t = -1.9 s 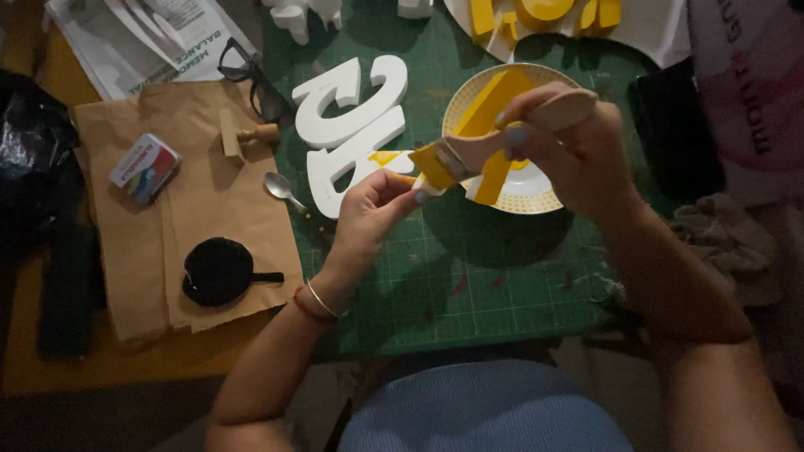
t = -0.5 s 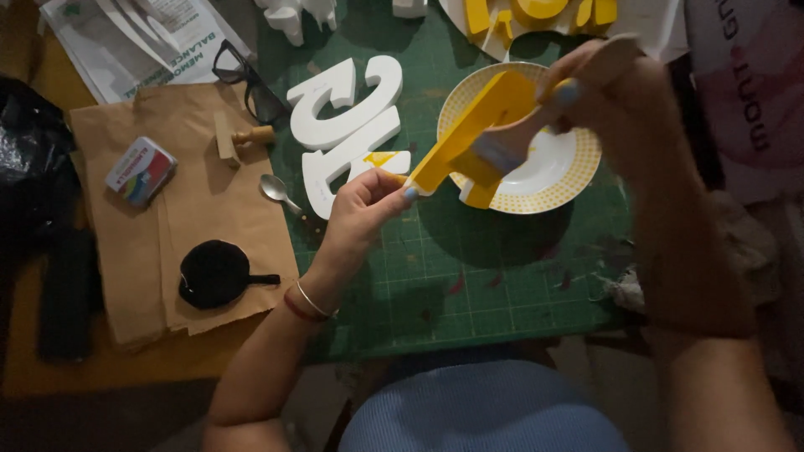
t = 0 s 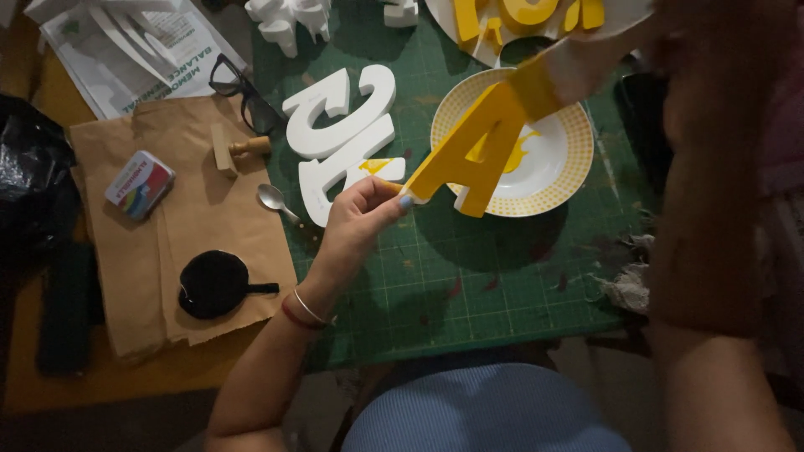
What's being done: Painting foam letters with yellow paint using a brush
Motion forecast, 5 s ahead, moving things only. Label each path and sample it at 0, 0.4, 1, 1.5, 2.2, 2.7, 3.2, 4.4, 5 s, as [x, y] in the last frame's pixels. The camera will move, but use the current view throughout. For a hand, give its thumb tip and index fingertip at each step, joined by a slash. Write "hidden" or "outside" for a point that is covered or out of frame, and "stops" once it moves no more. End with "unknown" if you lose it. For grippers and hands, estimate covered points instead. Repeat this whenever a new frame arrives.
yellow foam letter A: [474, 148] [477, 151] [460, 140] [449, 130] [447, 129] [439, 127] [403, 98] [404, 91] [399, 118]
flat wooden paintbrush: [590, 58] [568, 63] [508, 152] [586, 74] [528, 114] [492, 146] [494, 153] [581, 102] [562, 111]
left hand: [409, 203]/[409, 193] [404, 204]/[406, 193] [385, 188]/[390, 177] [381, 183]/[386, 174] [384, 182]/[389, 174] [377, 180]/[385, 178] [353, 172]/[379, 176] [398, 187]/[424, 188] [406, 195]/[429, 188]
right hand: outside/[703, 13] [611, 22]/[622, 22] [520, 130]/[523, 147] [651, 33]/[629, 41] [546, 80]/[542, 86] [539, 140]/[571, 161] [521, 155]/[512, 145] [623, 113]/[648, 92] [591, 124]/[588, 111]

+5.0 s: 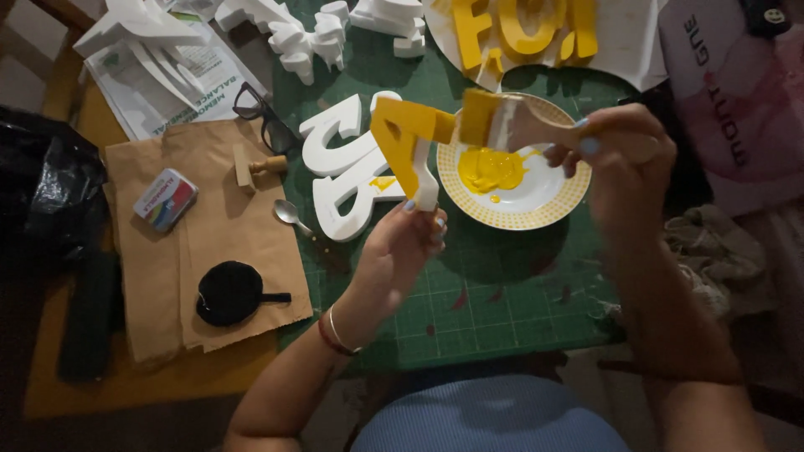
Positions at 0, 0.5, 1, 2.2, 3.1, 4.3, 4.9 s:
flat wooden paintbrush: [553, 132] [458, 200] [459, 186] [465, 193] [470, 206] [465, 182] [471, 193]
left hand: [411, 209]/[432, 202] [412, 212]/[435, 197] [401, 210]/[420, 189] [411, 208]/[421, 203] [411, 205]/[422, 204] [402, 209]/[427, 189] [405, 213]/[434, 197]
right hand: [579, 143]/[577, 131] [484, 229]/[468, 224] [481, 227]/[467, 213] [478, 236]/[468, 220] [481, 252]/[474, 240] [504, 216]/[488, 205] [504, 228]/[489, 221]

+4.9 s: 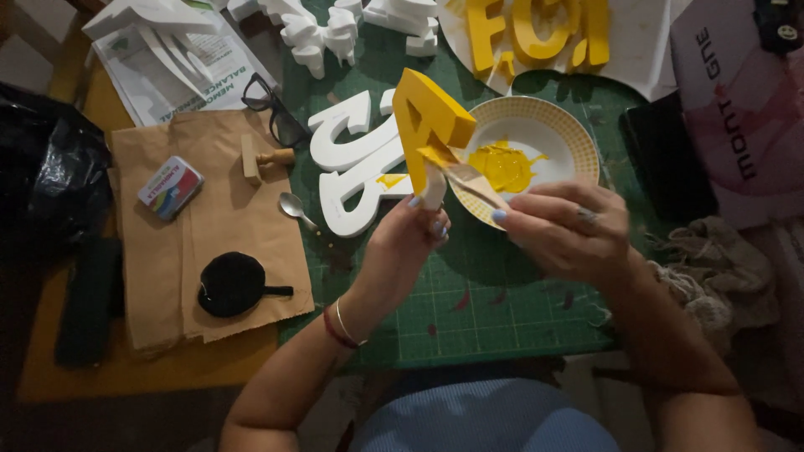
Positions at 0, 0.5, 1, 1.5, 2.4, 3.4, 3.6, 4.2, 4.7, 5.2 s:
yellow foam letter A: [426, 124] [416, 129] [409, 119] [404, 115] [416, 113] [442, 116] [441, 116] [436, 112] [424, 109] [424, 110]
flat wooden paintbrush: [484, 191] [482, 183] [486, 190] [494, 179] [507, 183] [511, 163] [498, 187] [523, 193] [523, 197] [485, 193]
left hand: [414, 209]/[444, 194] [416, 207]/[444, 191] [421, 205]/[438, 192] [438, 208]/[434, 198] [433, 206]/[428, 198] [449, 216]/[438, 209] [445, 210]/[436, 207] [439, 206]/[430, 202] stops
right hand: [516, 228]/[501, 220] [497, 218]/[486, 210] [515, 231]/[496, 219] [522, 217]/[511, 208] [520, 207]/[524, 198] [525, 208]/[526, 184] [513, 221]/[512, 208] [546, 211]/[537, 197] [535, 206]/[525, 211] [501, 229]/[490, 218]

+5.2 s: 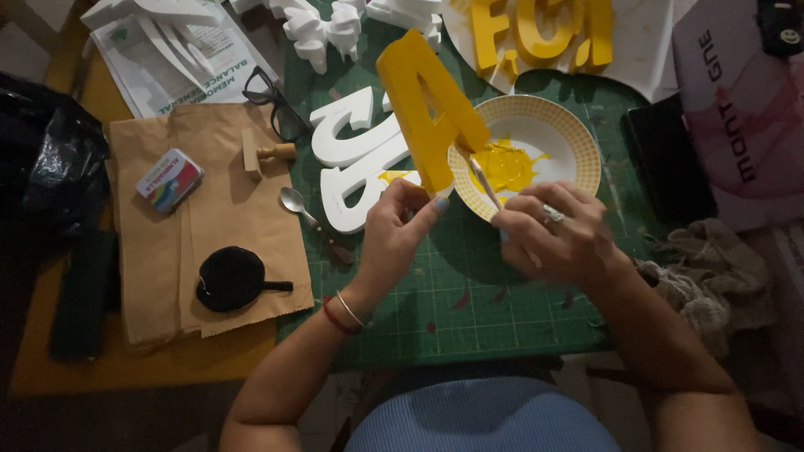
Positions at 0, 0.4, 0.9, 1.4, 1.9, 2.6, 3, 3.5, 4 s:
yellow foam letter A: [430, 108] [436, 108] [443, 109] [452, 110] [455, 111] [452, 109] [453, 108] [455, 117] [483, 140]
flat wooden paintbrush: [490, 192] [525, 180] [490, 209] [550, 155] [541, 153] [574, 141] [548, 168] [535, 200] [548, 136]
left hand: [444, 201]/[432, 197] [445, 203]/[435, 197] [447, 201]/[434, 197] [446, 211]/[434, 203] [449, 211]/[435, 208] [449, 211]/[436, 205] [443, 209]/[434, 197] [440, 199]/[433, 202] [449, 213]/[442, 211]
right hand: [505, 228]/[495, 218] [547, 214]/[538, 201] [519, 234]/[512, 227] [589, 177]/[589, 166] [577, 179]/[572, 163] [620, 169]/[611, 152] [587, 193]/[583, 181] [562, 231]/[554, 214] [542, 163]/[550, 155]

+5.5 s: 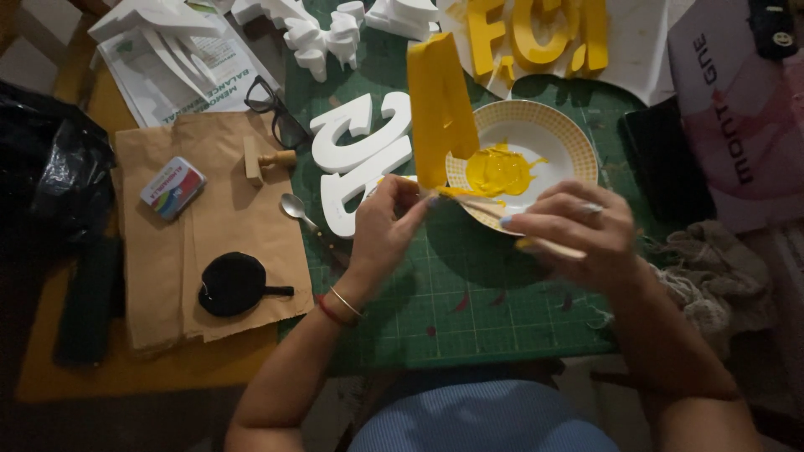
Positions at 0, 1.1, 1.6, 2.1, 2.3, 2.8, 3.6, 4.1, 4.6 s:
yellow foam letter A: [441, 108] [448, 120] [458, 135] [446, 157] [424, 147] [394, 152] [400, 162] [375, 133] [383, 134]
flat wooden paintbrush: [500, 217] [539, 110] [554, 100] [541, 109] [555, 104] [523, 187] [506, 191] [520, 200] [501, 205]
left hand: [434, 197]/[423, 192] [448, 219]/[450, 208] [465, 233]/[467, 220] [441, 213]/[453, 201] [429, 202]/[441, 190] [418, 187]/[417, 178] [424, 188]/[420, 186] [405, 177]/[407, 165] [402, 177]/[412, 169]
right hand: [512, 237]/[501, 225] [499, 181]/[527, 141] [512, 178]/[538, 153] [503, 184]/[528, 161] [520, 180]/[545, 153] [544, 202]/[528, 192] [526, 208]/[510, 193] [549, 218]/[528, 212] [523, 240]/[512, 225]

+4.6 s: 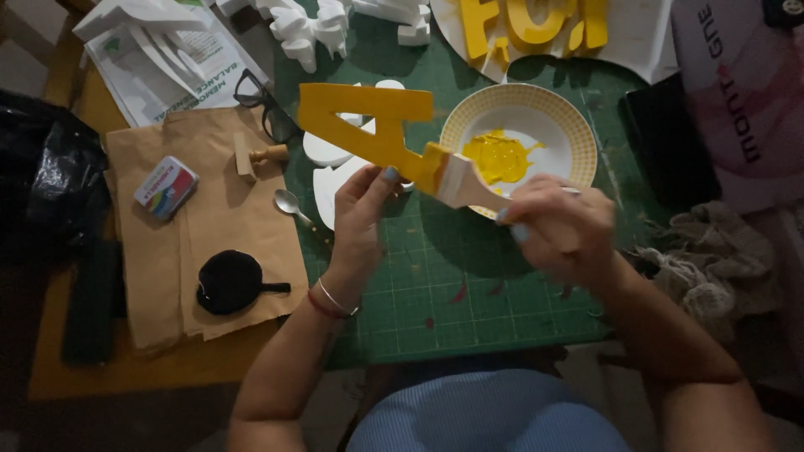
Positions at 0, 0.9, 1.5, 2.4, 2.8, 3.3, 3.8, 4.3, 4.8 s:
yellow foam letter A: [368, 128] [373, 129] [364, 124] [349, 118] [360, 119] [342, 128] [340, 131] [357, 114] [405, 86]
flat wooden paintbrush: [490, 197] [511, 168] [513, 173] [503, 186] [511, 167] [458, 209] [460, 206] [562, 130] [549, 135]
left hand: [389, 171]/[400, 162] [376, 174]/[402, 160] [372, 172]/[397, 159] [377, 163]/[381, 149] [361, 164]/[389, 158] [351, 161]/[369, 164] [359, 161]/[373, 165] [378, 144]/[393, 140] [428, 110]/[435, 102]
right hand: [513, 232]/[502, 218] [574, 159]/[545, 152] [580, 167]/[547, 157] [542, 196]/[525, 194] [557, 171]/[545, 165] [491, 232]/[485, 223] [485, 249]/[470, 244] [594, 128]/[577, 122] [580, 118]/[565, 119]

